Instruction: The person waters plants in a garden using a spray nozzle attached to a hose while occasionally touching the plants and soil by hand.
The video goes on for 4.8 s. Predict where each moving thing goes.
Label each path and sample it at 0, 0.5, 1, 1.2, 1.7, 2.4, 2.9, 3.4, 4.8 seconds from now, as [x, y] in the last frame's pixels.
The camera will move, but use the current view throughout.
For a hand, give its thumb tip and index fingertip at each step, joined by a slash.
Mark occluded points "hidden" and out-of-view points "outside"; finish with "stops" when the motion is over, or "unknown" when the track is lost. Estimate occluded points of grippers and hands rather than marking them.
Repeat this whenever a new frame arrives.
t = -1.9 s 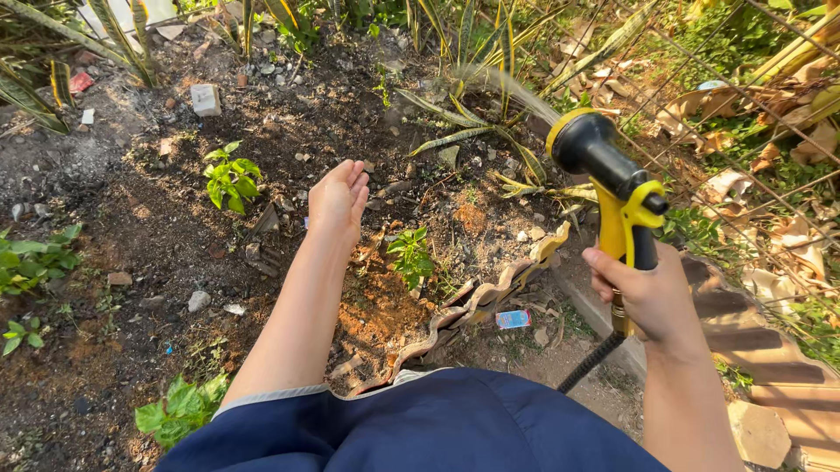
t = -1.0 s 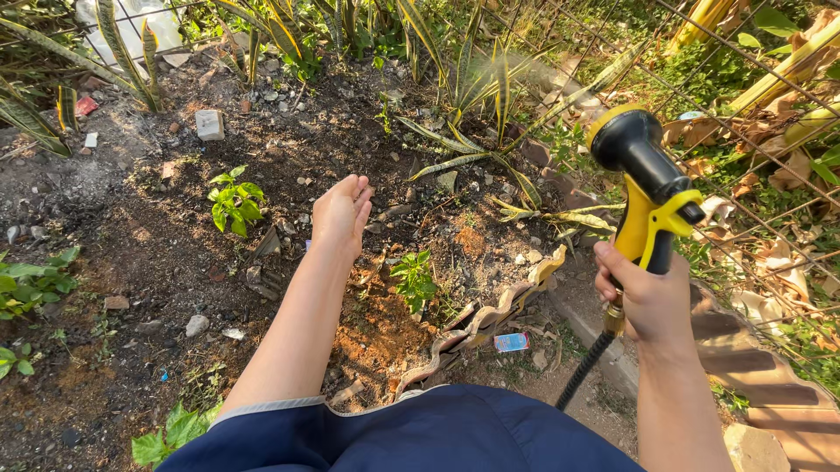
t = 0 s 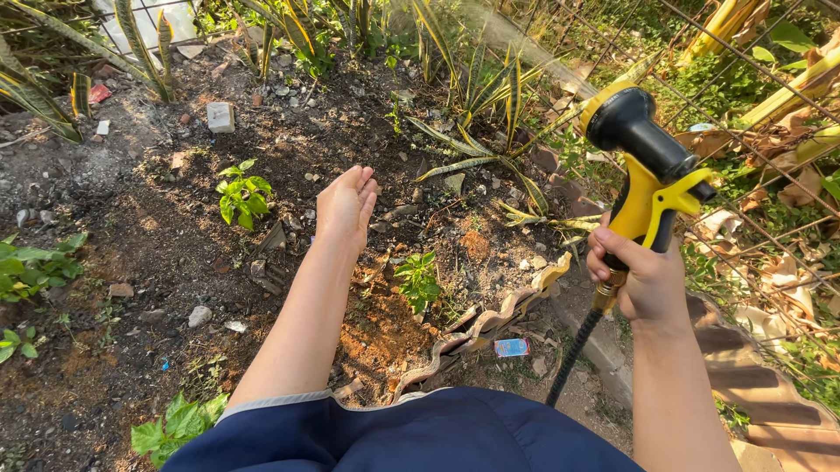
yellow and black hose spray nozzle: [647, 173] [631, 183] [643, 156] [613, 157] [565, 167] [540, 158] [520, 164] [440, 184] [373, 182]
black garden hose: [570, 359] [587, 367] [549, 367] [511, 380] [473, 388] [509, 385] [481, 392] [385, 417] [360, 415]
left hand: [356, 169]/[359, 166] [356, 170]/[359, 168] [333, 172]/[338, 169] [306, 181]/[313, 174] [272, 195]/[284, 188] [247, 214]/[254, 204] [242, 219]/[250, 209] [193, 221]/[204, 210] [159, 236]/[174, 224]
right hand: [603, 231]/[604, 226] [597, 245]/[605, 243] [591, 223]/[594, 214] [558, 225]/[559, 216] [513, 242]/[521, 232] [507, 230]/[518, 222] [488, 238]/[494, 231] [407, 257]/[412, 244] [352, 255]/[364, 248]

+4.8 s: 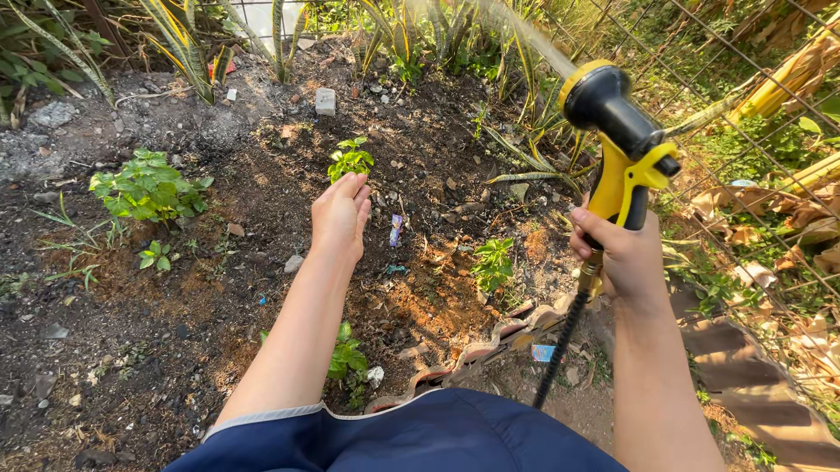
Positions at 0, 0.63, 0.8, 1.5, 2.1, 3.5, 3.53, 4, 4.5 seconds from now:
yellow and black hose spray nozzle: [619, 151] [628, 154] [637, 153] [652, 161] [657, 188] [653, 246] [654, 244] [586, 243] [470, 245]
black garden hose: [558, 351] [564, 350] [559, 348] [563, 358] [558, 382] [554, 442] [548, 439] [516, 455] [405, 463]
left hand: [354, 177]/[354, 171] [361, 170]/[361, 164] [361, 169]/[361, 163] [365, 170]/[364, 165] [365, 182]/[366, 175] [368, 226]/[368, 217] [364, 227]/[365, 218] [314, 245]/[321, 235] [224, 245]/[230, 246]
right hand: [577, 212]/[583, 209] [587, 215]/[592, 210] [590, 218]/[593, 212] [600, 219]/[606, 214] [607, 251]/[606, 242] [607, 309]/[602, 299] [602, 308]/[600, 298] [545, 315]/[543, 305] [433, 323]/[437, 308]

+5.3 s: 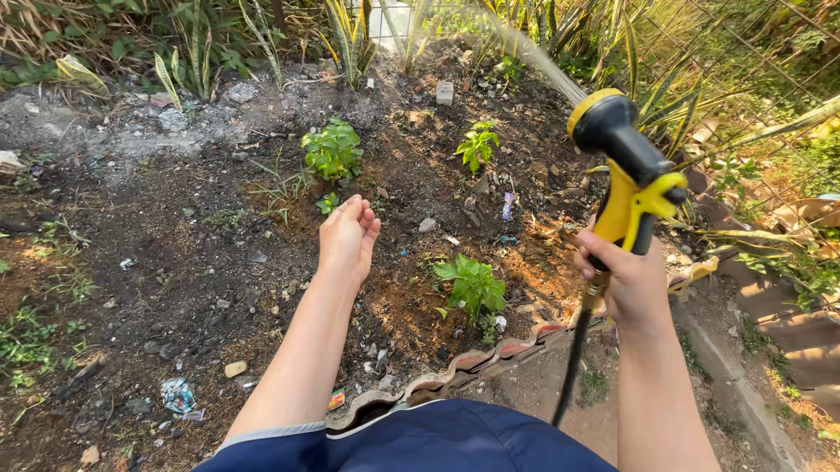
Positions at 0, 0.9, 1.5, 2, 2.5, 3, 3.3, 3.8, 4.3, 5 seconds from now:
yellow and black hose spray nozzle: [626, 176] [620, 173] [608, 160] [621, 147] [605, 146] [597, 146] [609, 146] [595, 166] [589, 192] [610, 226]
black garden hose: [572, 367] [551, 369] [566, 376] [561, 366] [557, 367] [560, 367] [551, 371] [555, 377] [558, 398] [559, 421]
left hand: [356, 197]/[362, 199] [348, 194]/[352, 187] [351, 194]/[356, 185] [351, 192]/[356, 184] [351, 192]/[356, 184] [350, 192]/[356, 184] [346, 192]/[353, 184] [351, 192]/[356, 185] [349, 201]/[357, 194] [364, 223]/[369, 214]
right hand: [586, 235]/[590, 231] [573, 234]/[578, 230] [574, 222]/[580, 226] [575, 209]/[581, 213] [560, 211]/[572, 211] [556, 210]/[572, 212] [560, 217]/[571, 212] [555, 234]/[566, 230] [554, 261]/[565, 262] [572, 292]/[580, 285]

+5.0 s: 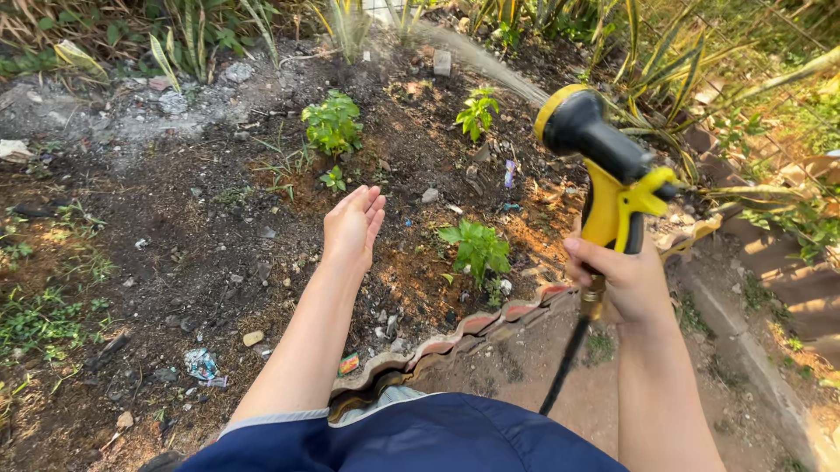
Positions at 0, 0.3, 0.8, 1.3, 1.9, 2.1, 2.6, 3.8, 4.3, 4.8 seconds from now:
yellow and black hose spray nozzle: [606, 173] [631, 185] [626, 197] [516, 211] [336, 224] [277, 228] [206, 232] [231, 294] [190, 342] [72, 387]
black garden hose: [563, 366] [562, 378] [558, 402] [481, 430] outside outside outside outside outside outside
left hand: [363, 193]/[367, 185] [361, 209]/[365, 200] [350, 225]/[352, 217] [287, 222]/[292, 215] [155, 251]/[171, 239] [116, 258]/[137, 245] [77, 260]/[104, 247] [109, 274]/[132, 258] [76, 280]/[105, 254] [22, 238]/[62, 211]
right hand: [571, 242]/[579, 234] [589, 256]/[595, 247] [582, 271]/[587, 260] [478, 284]/[489, 282] [306, 300]/[320, 287] [252, 308]/[270, 294] [188, 315]/[208, 302] [209, 390]/[228, 365] [168, 437]/[187, 410] outside/[76, 469]

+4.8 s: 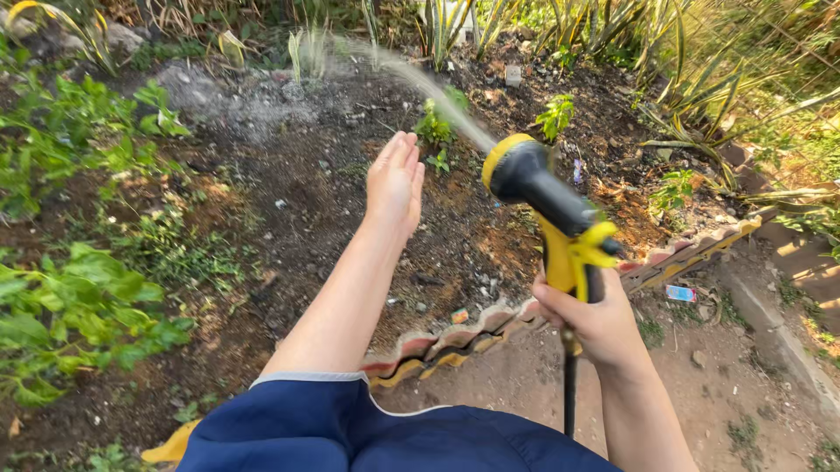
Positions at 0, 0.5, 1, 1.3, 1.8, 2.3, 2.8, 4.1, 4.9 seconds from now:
yellow and black hose spray nozzle: [558, 222] [457, 243] [460, 245] [466, 236] [470, 252] [479, 248] [462, 245] [278, 242] [272, 257]
black garden hose: [570, 395] [479, 412] [452, 429] [457, 415] [459, 439] [454, 447] [439, 452] [222, 453] [243, 457]
left hand: [402, 145]/[403, 133] [337, 127]/[342, 111] [316, 161]/[313, 155] [296, 174]/[296, 180] [272, 180]/[273, 168] [266, 188]/[271, 176] [248, 192]/[253, 179] [134, 188]/[144, 176] [126, 200]/[137, 186]
right hand: [536, 289]/[541, 282] [444, 314]/[452, 288] [427, 315]/[440, 299] [433, 306]/[445, 294] [440, 322]/[452, 307] [444, 315]/[457, 302] [424, 315]/[436, 303] [234, 325]/[253, 312] [233, 337]/[252, 321]

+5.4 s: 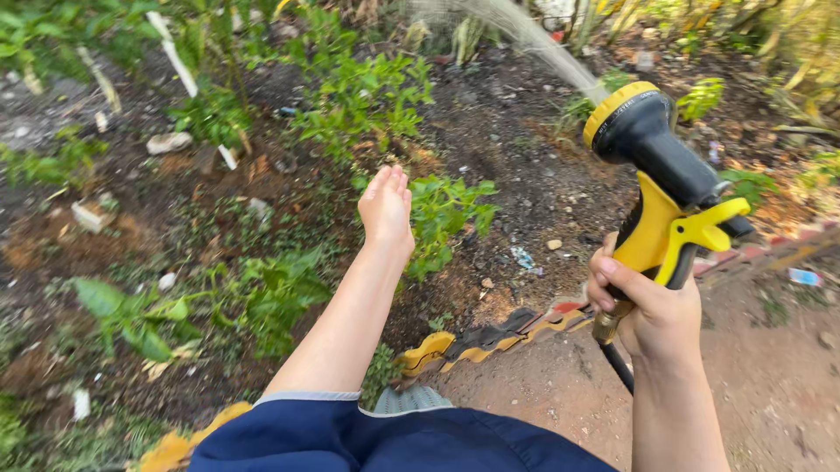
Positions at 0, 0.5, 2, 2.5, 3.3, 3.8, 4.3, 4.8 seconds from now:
yellow and black hose spray nozzle: [660, 187] [577, 201] [380, 173] [367, 209] [188, 186] [178, 160] outside outside
black garden hose: [619, 368] [548, 392] [345, 368] [330, 395] [212, 449] [213, 438] [12, 432] outside
left hand: [394, 175]/[389, 166] [345, 177]/[341, 167] [187, 181]/[198, 171] [185, 186]/[197, 176] outside outside [55, 26]/[63, 2] [20, 100]/[29, 83]
right hand: [607, 265]/[612, 254] [534, 287]/[536, 272] [345, 245]/[358, 240] [326, 270]/[339, 267] [169, 311]/[198, 278] [169, 286]/[191, 259] outside/[4, 251] outside

